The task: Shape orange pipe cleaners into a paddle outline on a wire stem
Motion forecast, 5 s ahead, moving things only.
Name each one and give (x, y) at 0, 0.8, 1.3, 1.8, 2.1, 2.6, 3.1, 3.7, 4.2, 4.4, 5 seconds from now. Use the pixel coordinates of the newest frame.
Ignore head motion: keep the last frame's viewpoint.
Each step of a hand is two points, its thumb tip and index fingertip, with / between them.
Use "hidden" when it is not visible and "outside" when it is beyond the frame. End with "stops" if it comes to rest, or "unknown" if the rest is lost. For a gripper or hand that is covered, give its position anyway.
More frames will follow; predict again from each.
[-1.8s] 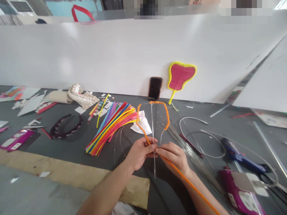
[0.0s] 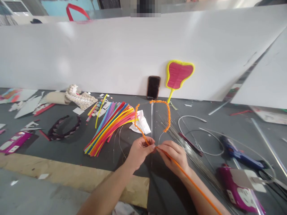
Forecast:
wire paddle frame wrapped with orange pipe cleaners: (152, 125) (155, 130) (152, 129) (159, 133) (155, 129) (145, 120) (155, 128) (148, 124) (147, 123) stops
left hand: (158, 145)/(154, 143) (160, 150)/(156, 145) (156, 147)/(154, 144) (160, 152)/(158, 149) (158, 149)/(155, 145) (152, 144)/(148, 141) (159, 149)/(155, 146) (155, 143)/(151, 140) (156, 143)/(152, 142) (156, 143)/(154, 143) (157, 146)/(153, 139)
right hand: (161, 149)/(157, 148) (161, 133)/(165, 129) (162, 141)/(158, 139) (165, 143)/(163, 145) (163, 141)/(163, 143) (180, 132)/(181, 133) (162, 147)/(161, 146) (159, 147)/(159, 148) stops

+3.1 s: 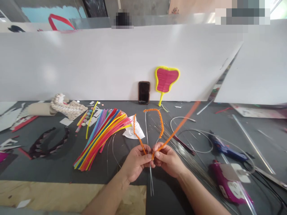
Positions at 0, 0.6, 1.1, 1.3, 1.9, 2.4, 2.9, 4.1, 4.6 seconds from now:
wire paddle frame wrapped with orange pipe cleaners: (148, 134) (141, 130) (140, 129) (141, 128) (142, 127) (143, 129) (145, 126) (134, 130) (153, 130)
left hand: (153, 155)/(150, 152) (148, 149)/(145, 146) (150, 149)/(146, 148) (150, 149)/(148, 149) (151, 152)/(147, 145) (152, 152)/(147, 144) (150, 150)/(147, 143) (150, 152)/(145, 143) (146, 149)/(140, 140)
right hand: (156, 153)/(155, 151) (153, 153)/(153, 154) (152, 152)/(152, 156) (152, 151)/(154, 157) (153, 151)/(154, 155) (152, 149)/(155, 155) (154, 150)/(155, 154) (153, 153)/(152, 157) (158, 147)/(158, 150)

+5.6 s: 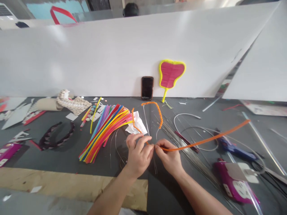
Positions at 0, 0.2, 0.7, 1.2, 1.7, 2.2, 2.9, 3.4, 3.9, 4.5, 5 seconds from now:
wire paddle frame wrapped with orange pipe cleaners: (148, 125) (149, 125) (152, 124) (146, 126) (143, 126) (146, 125) (152, 128) (154, 130) (155, 132) (139, 121) (148, 126)
left hand: (151, 145)/(153, 148) (151, 144)/(153, 148) (151, 144)/(151, 142) (153, 146)/(152, 147) (152, 144)/(151, 146) (154, 147)/(153, 149) (157, 152)/(155, 153) (160, 157)/(157, 156) (158, 158)/(156, 156) (150, 150)/(147, 147) (156, 154)/(154, 151)
right hand: (157, 146)/(157, 150) (157, 146)/(157, 150) (158, 146)/(158, 149) (155, 146)/(156, 150) (157, 146)/(154, 146) (156, 145)/(158, 145) (156, 144)/(158, 145) (159, 147)/(157, 133) (163, 144)/(162, 145) (168, 140)/(166, 137) (157, 153)/(159, 148)

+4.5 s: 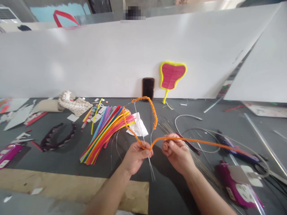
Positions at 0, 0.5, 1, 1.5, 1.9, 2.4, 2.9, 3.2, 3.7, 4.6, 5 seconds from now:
wire paddle frame wrapped with orange pipe cleaners: (140, 123) (150, 127) (146, 125) (148, 124) (151, 125) (156, 128) (156, 129) (152, 125) (157, 124) (155, 122) (154, 122)
left hand: (151, 152)/(149, 149) (158, 156)/(155, 153) (156, 149)/(155, 149) (154, 148)/(154, 148) (156, 149)/(153, 150) (158, 152)/(157, 153) (159, 152)/(158, 152) (156, 148)/(155, 149) (156, 151)/(157, 150) (154, 147)/(154, 150) (154, 145)/(154, 148)
right hand: (169, 142)/(168, 138) (159, 155)/(160, 150) (158, 148)/(160, 150) (156, 148)/(157, 149) (157, 149)/(157, 149) (159, 146)/(159, 143) (161, 144)/(161, 144) (157, 144)/(158, 150) (158, 145)/(158, 148) (156, 149)/(156, 149) (162, 143)/(160, 142)

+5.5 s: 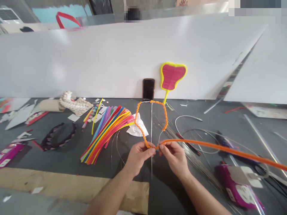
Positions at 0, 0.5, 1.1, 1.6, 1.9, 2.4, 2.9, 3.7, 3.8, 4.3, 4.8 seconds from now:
wire paddle frame wrapped with orange pipe cleaners: (152, 124) (152, 124) (152, 122) (151, 122) (151, 122) (153, 124) (150, 121) (151, 121) (152, 121) (155, 122) (159, 126)
left hand: (155, 149)/(154, 147) (154, 147)/(154, 148) (154, 147)/(154, 147) (154, 148)/(153, 147) (155, 147)/(154, 148) (156, 148)/(154, 149) (153, 146)/(153, 146) (150, 143)/(150, 143) (151, 143)/(151, 143) (154, 146)/(152, 146) (156, 149)/(153, 150)
right hand: (160, 145)/(160, 145) (158, 147)/(157, 148) (157, 149)/(156, 148) (157, 149)/(157, 148) (156, 150)/(157, 148) (157, 150)/(159, 150) (157, 146)/(157, 147) (158, 149)/(154, 149) (159, 149)/(155, 149) (159, 150)/(154, 150) (162, 148)/(158, 148)

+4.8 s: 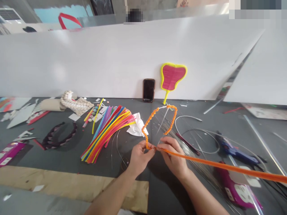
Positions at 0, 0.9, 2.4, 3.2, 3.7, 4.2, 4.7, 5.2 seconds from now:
wire paddle frame wrapped with orange pipe cleaners: (159, 125) (157, 126) (147, 122) (152, 124) (156, 126) (164, 129) (159, 129) (145, 121)
left hand: (156, 148)/(153, 150) (156, 149)/(152, 149) (150, 143)/(146, 143) (154, 147)/(149, 147) (156, 151)/(151, 150) (161, 154)/(155, 155) (159, 153)/(153, 152) (150, 146)/(144, 145)
right hand: (161, 147)/(158, 147) (165, 147)/(161, 141) (164, 150)/(162, 149) (164, 141)/(164, 140) (157, 148)/(157, 144) (159, 146)/(160, 137) (159, 145)/(163, 147) (169, 140)/(166, 143)

